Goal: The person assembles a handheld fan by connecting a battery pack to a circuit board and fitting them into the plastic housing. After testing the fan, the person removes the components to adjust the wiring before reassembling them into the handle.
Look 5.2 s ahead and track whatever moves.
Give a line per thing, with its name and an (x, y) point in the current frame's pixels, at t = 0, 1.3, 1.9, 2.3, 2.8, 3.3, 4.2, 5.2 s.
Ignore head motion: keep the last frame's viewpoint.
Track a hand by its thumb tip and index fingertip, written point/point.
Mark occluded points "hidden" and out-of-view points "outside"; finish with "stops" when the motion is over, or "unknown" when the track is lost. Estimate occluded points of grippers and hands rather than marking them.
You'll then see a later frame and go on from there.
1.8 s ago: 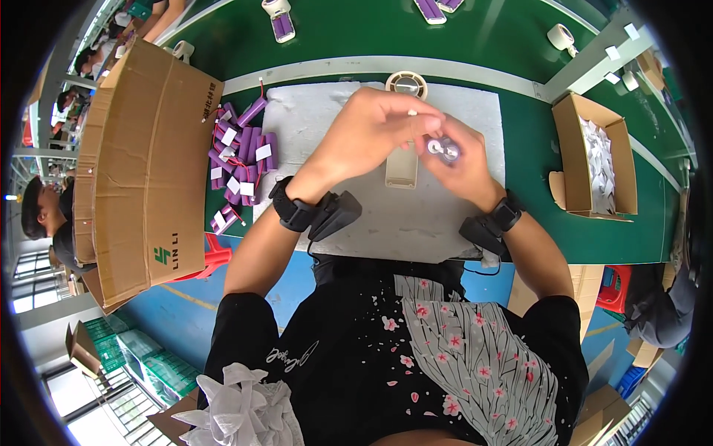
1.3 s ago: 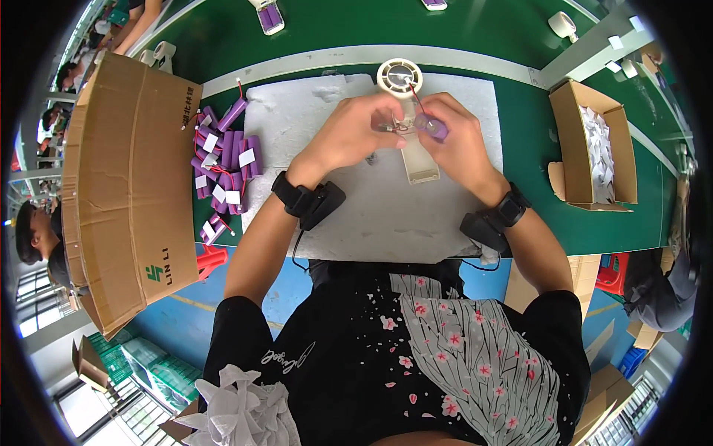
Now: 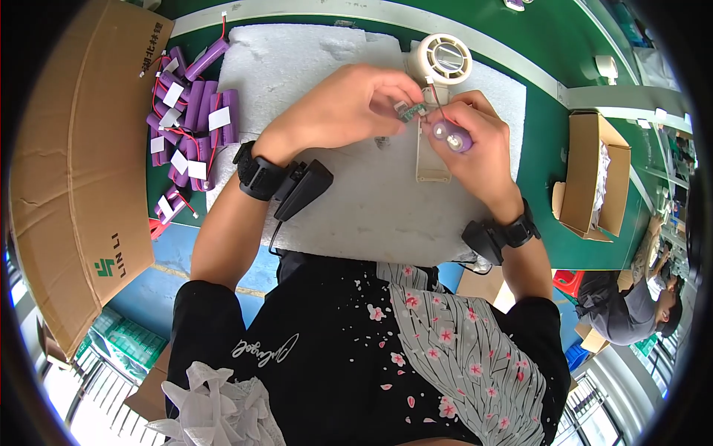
purple battery pack: (452, 136) (458, 147) (463, 149) (456, 123) (453, 136) (443, 155) hidden hidden
white handheld fan housing: (437, 109) (437, 109) (430, 113) (423, 114) (420, 114) (427, 117) (432, 115) (427, 114)
left hand: (402, 126)/(420, 110) (413, 137)/(425, 121) (433, 109)/(422, 118) (417, 92)/(413, 103) (418, 104)/(415, 109) (424, 126)/(429, 119) (410, 132)/(420, 111) (420, 127)/(422, 119)
right hand: (429, 128)/(435, 119) (429, 144)/(438, 134) (432, 147)/(444, 123) (456, 127)/(453, 96) (445, 146)/(445, 111) (437, 130)/(439, 124) (425, 137)/(423, 125) (427, 129)/(429, 127)

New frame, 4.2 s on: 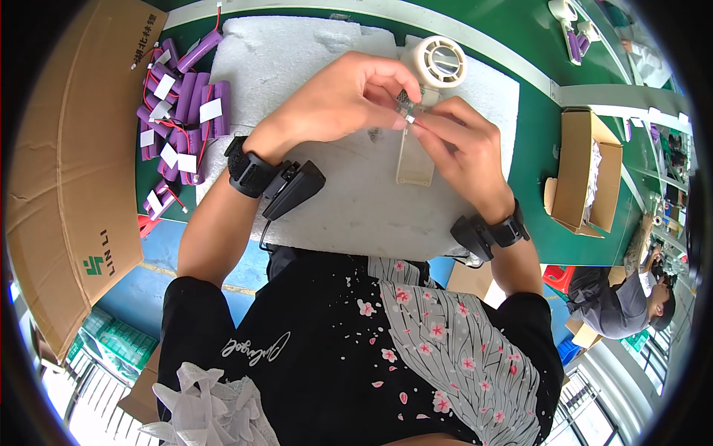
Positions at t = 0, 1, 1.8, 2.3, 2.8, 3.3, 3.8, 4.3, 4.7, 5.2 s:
small green circuit board: (405, 105) hidden (406, 95) (410, 95) (419, 101) (428, 103) (430, 106) (424, 106) stops
left hand: (403, 126)/(413, 105) (414, 120)/(416, 113) (400, 120)/(416, 95) (398, 115)/(412, 94) (401, 114)/(433, 91) (406, 115)/(421, 91) (402, 111)/(423, 95) (407, 117)/(425, 94) (400, 124)/(422, 97) (400, 123)/(417, 102)
right hand: (418, 131)/(416, 119) (420, 123)/(422, 121) (420, 127)/(416, 117) (420, 127)/(416, 117) (426, 117)/(428, 105) (422, 116)/(433, 85) (421, 117)/(432, 88) (423, 113)/(433, 101) (427, 114)/(436, 105) (423, 118)/(429, 105)

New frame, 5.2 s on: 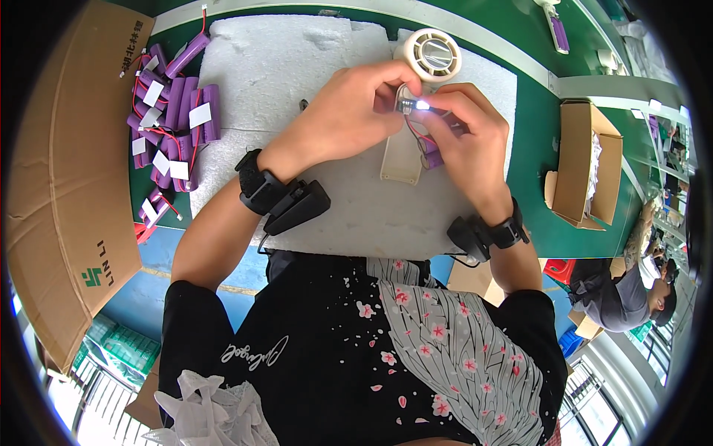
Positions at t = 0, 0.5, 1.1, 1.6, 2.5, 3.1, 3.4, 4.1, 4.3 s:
purple battery pack: (435, 154) (435, 154) (435, 154) (435, 154) (449, 155) (447, 154) stops
left hand: (395, 120)/(412, 97) (398, 118)/(407, 96) (408, 111)/(420, 96) (405, 113)/(432, 101) (401, 121)/(425, 107) stops
right hand: (418, 114)/(424, 100) (421, 110)/(427, 94) (425, 110)/(431, 92) (458, 122)/(462, 106) (459, 170)/(463, 157) (459, 170)/(461, 163) (457, 166)/(461, 158) (457, 169)/(461, 162) (453, 171)/(458, 166)

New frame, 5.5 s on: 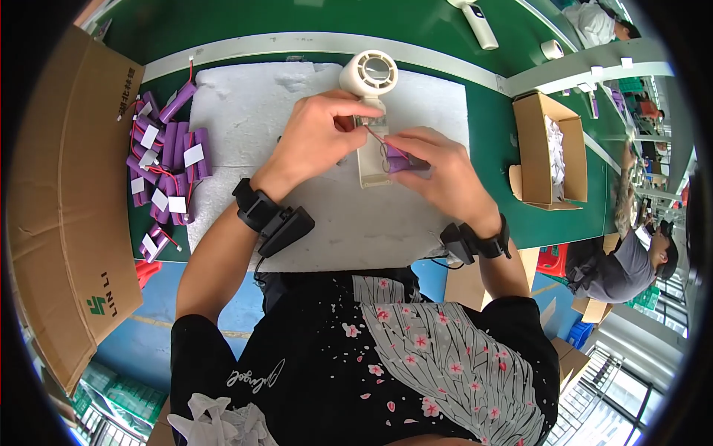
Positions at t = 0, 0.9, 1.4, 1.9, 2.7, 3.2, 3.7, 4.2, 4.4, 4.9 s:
purple battery pack: (403, 159) (415, 143) (407, 146) (417, 124) (406, 126) (405, 126) (401, 130) stops
right hand: (400, 176)/(389, 138) (433, 190)/(388, 114) (419, 182)/(390, 117) (445, 127)/(390, 106) (432, 113)/(400, 104) (427, 144)/(406, 112) (427, 148)/(408, 117) (424, 140)/(406, 114) (425, 138)/(406, 114) (418, 145)/(402, 114)

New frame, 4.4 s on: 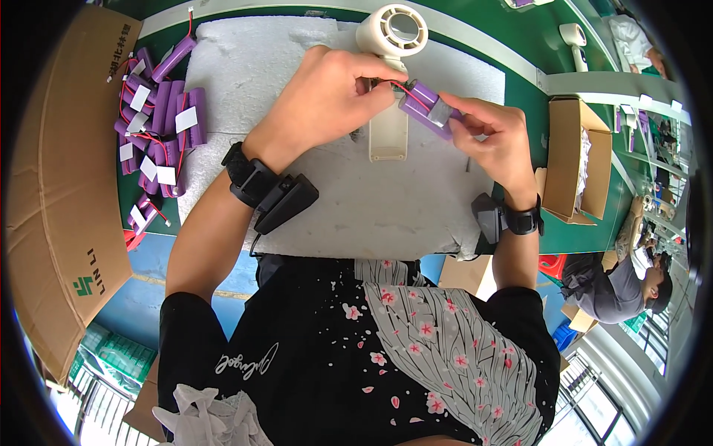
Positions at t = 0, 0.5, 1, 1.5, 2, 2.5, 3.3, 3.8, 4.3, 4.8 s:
purple battery pack: (430, 109) (428, 106) (432, 120) (435, 121) (412, 126) (408, 126) (409, 128) (421, 128) (415, 128) (415, 128)
white handheld fan housing: hidden hidden hidden hidden outside outside outside outside (554, 4) (534, 20)
left hand: (384, 90)/(399, 77) (387, 88)/(400, 77) (385, 89)/(398, 79) (384, 88)/(397, 78) (379, 93)/(401, 87) (377, 89)/(403, 88) (384, 86)/(406, 86) (377, 90)/(406, 89) (378, 95)/(405, 90) (382, 103)/(409, 96)
right hand: (457, 123)/(441, 94) (448, 129)/(436, 93) (430, 142)/(429, 102) (430, 146)/(425, 106) (417, 149)/(414, 108) (414, 127)/(415, 103) (418, 118)/(417, 102) (414, 145)/(423, 105) (535, 5)/(564, 14) (535, 34)/(557, 34)

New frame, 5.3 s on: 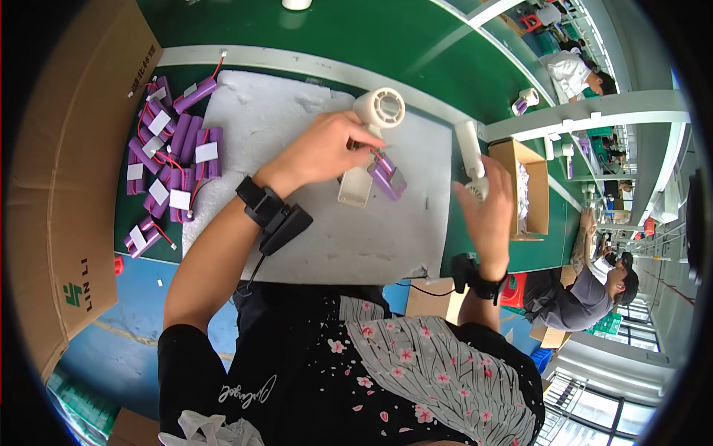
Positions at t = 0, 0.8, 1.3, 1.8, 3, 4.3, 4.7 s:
purple battery pack: (387, 176) (400, 191) (397, 184) (380, 189) (364, 182) stops
left hand: (361, 151)/(381, 141) (361, 154)/(379, 141) (363, 152)/(381, 144) (364, 153)/(379, 146) (360, 153)/(381, 144) (359, 176)/(375, 148) (363, 176)/(375, 145)
right hand: (454, 186)/(473, 157) (405, 200)/(387, 147) (398, 224)/(384, 156) (379, 221)/(377, 160) (366, 208)/(368, 175) (357, 203)/(370, 149) (354, 206)/(364, 151)

